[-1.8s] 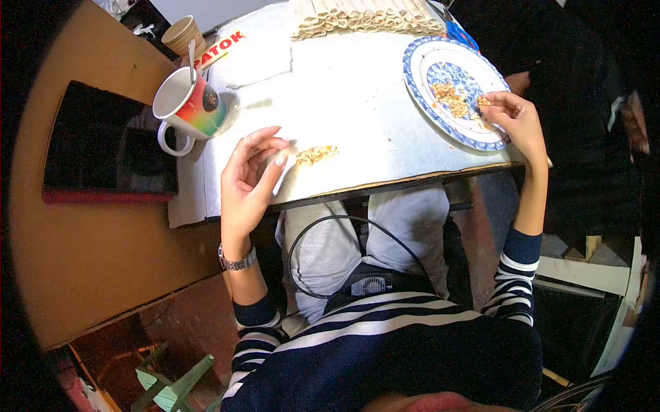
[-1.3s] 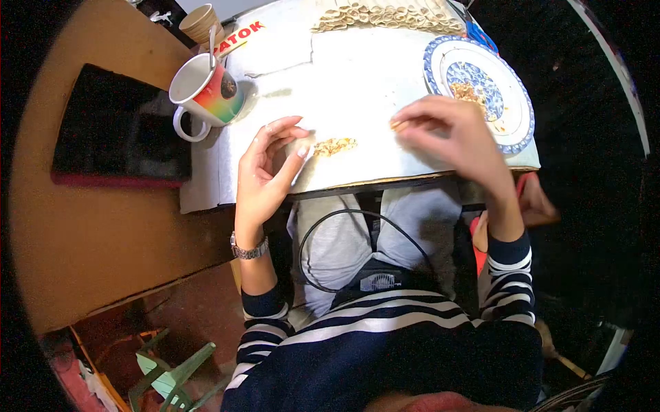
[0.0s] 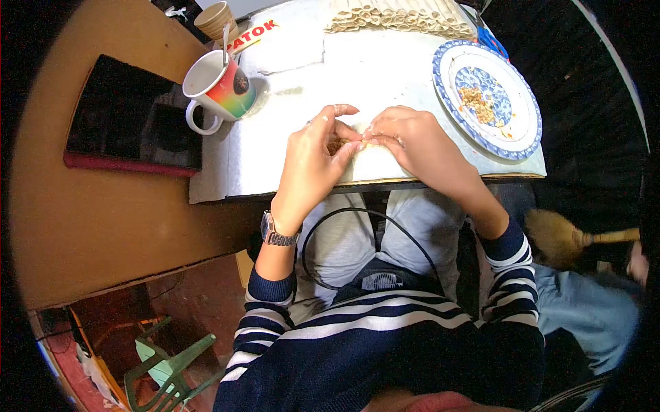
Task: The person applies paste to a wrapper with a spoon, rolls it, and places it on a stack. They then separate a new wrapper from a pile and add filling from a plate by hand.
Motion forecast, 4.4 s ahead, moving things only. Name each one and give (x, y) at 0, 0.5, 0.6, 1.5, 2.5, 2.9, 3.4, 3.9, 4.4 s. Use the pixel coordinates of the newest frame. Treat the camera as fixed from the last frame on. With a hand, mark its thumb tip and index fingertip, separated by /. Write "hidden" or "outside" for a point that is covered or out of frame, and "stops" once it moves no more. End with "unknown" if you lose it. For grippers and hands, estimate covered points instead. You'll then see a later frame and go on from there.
left hand: (360, 145)/(355, 114) (319, 132)/(307, 97) (304, 128)/(292, 99) (303, 136)/(286, 104) stops
right hand: (377, 140)/(370, 135) (498, 93)/(490, 85) (499, 97)/(497, 87) (481, 89)/(479, 77) (494, 97)/(489, 83) (475, 122)/(471, 107) (481, 102)/(483, 92) (491, 92)/(486, 81) (493, 94)/(489, 84)

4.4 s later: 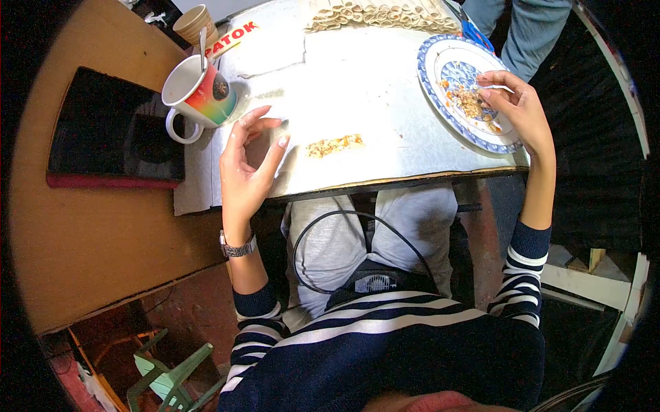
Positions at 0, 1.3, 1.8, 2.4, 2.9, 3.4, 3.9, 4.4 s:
left hand: (281, 140)/(267, 108) (285, 140)/(269, 110) (281, 142)/(268, 109) (284, 142)/(269, 110) (284, 141)/(270, 111) (280, 142)/(270, 112) (275, 138)/(274, 125) (271, 130)/(270, 118)
right hand: (482, 88)/(477, 78) (366, 143)/(355, 122) (390, 132)/(381, 116) (490, 125)/(488, 116) (463, 117)/(463, 97) (470, 105)/(468, 94) (503, 117)/(500, 106) (487, 115)/(491, 106)

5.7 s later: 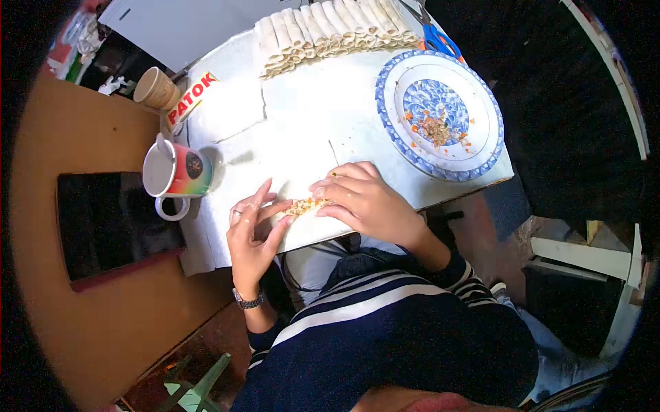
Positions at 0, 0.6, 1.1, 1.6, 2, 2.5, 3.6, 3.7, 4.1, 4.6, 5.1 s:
portion of orange-brown filling: (307, 206) (314, 202) (314, 202) (317, 201) (328, 195) (329, 196) (312, 201) (312, 201) (311, 202) (303, 206) (298, 210)
left hand: (288, 218)/(267, 179) (277, 219)/(256, 183) (265, 218)/(246, 186) (314, 215)/(291, 173) (335, 208)/(317, 159) (330, 204)/(315, 162) (278, 226)/(262, 198) (277, 225)/(261, 198) (271, 228)/(253, 200) (286, 225)/(260, 188) (283, 226)/(259, 189)
right hand: (325, 214)/(318, 195) (423, 125)/(412, 111) (409, 133)/(408, 126) (350, 201)/(338, 195) (348, 200)/(335, 187) (348, 193)/(338, 178) (320, 208)/(309, 189) (320, 208)/(309, 189) (319, 210)/(310, 195) (301, 220)/(293, 205) (299, 219)/(292, 208)

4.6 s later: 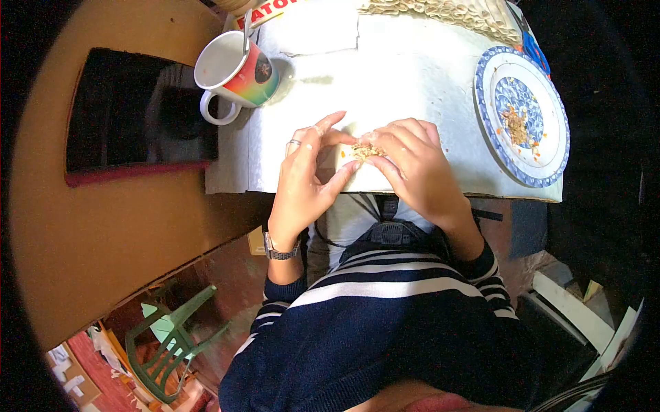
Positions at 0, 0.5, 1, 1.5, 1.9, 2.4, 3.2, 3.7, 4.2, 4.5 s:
portion of orange-brown filling: (368, 151) (360, 154) (384, 149) stops
left hand: (353, 163)/(341, 112) (348, 163)/(338, 114) (339, 163)/(329, 121) (326, 171)/(318, 157) (328, 171)/(316, 148) (321, 170)/(307, 139) (310, 171)/(294, 135) (309, 171)/(293, 132) (307, 173)/(289, 134) (303, 173)/(285, 135)
right hand: (373, 163)/(370, 143) (371, 161)/(368, 146) (400, 152)/(396, 137) (445, 164)/(446, 141) (458, 156)/(453, 135) (462, 131)/(448, 107) (473, 142)/(456, 133) (466, 157)/(457, 139) (447, 139)/(443, 128) (475, 129)/(475, 116)

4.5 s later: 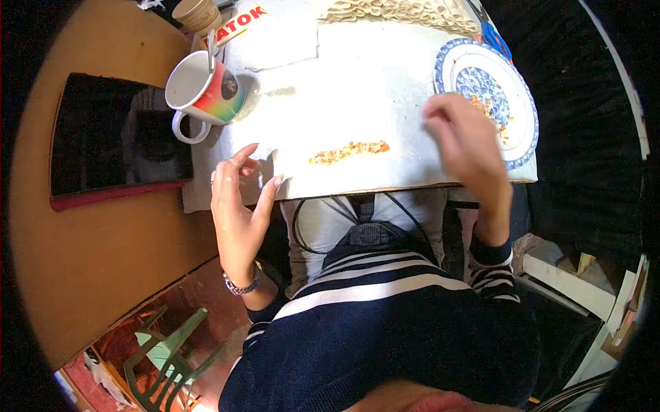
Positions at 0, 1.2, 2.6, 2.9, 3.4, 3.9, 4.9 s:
left hand: (274, 182)/(253, 147) (299, 180)/(289, 164) (321, 180)/(309, 156) (396, 238)/(405, 229) (398, 225)/(392, 213) (397, 232)/(394, 219) (282, 173)/(264, 154)
right hand: (436, 120)/(435, 107) (497, 121)/(500, 102) (511, 118)/(503, 110) (513, 114)/(506, 103) (516, 119)/(518, 105) (500, 116)/(505, 108) (510, 125)/(514, 108)

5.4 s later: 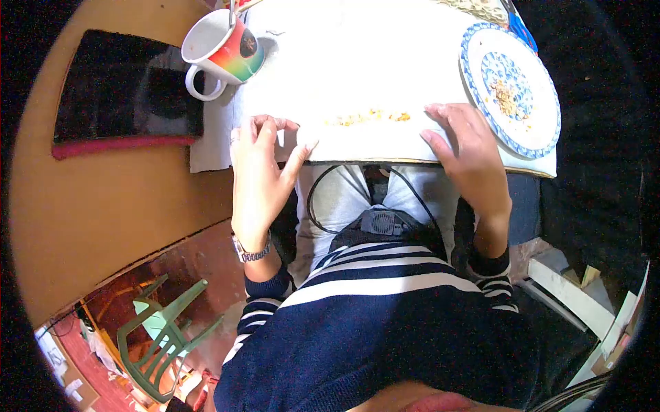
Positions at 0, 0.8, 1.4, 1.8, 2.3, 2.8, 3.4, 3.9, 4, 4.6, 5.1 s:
left hand: (306, 147)/(290, 129) (307, 138)/(303, 129) (338, 128)/(333, 119) (342, 134)/(348, 117) (343, 152)/(351, 126) (354, 162)/(356, 116) (386, 180)/(369, 110) (367, 166)/(344, 102) (359, 165)/(335, 103) (378, 166)/(381, 119) (375, 158)/(384, 121)
right hand: (434, 132)/(435, 110) (428, 127)/(428, 112) (416, 125)/(421, 104) (408, 122)/(412, 109) (407, 132)/(392, 119) (407, 148)/(392, 122) (382, 172)/(384, 118) (398, 155)/(397, 108) (396, 156)/(396, 110) (381, 170)/(390, 114) (387, 162)/(400, 112)

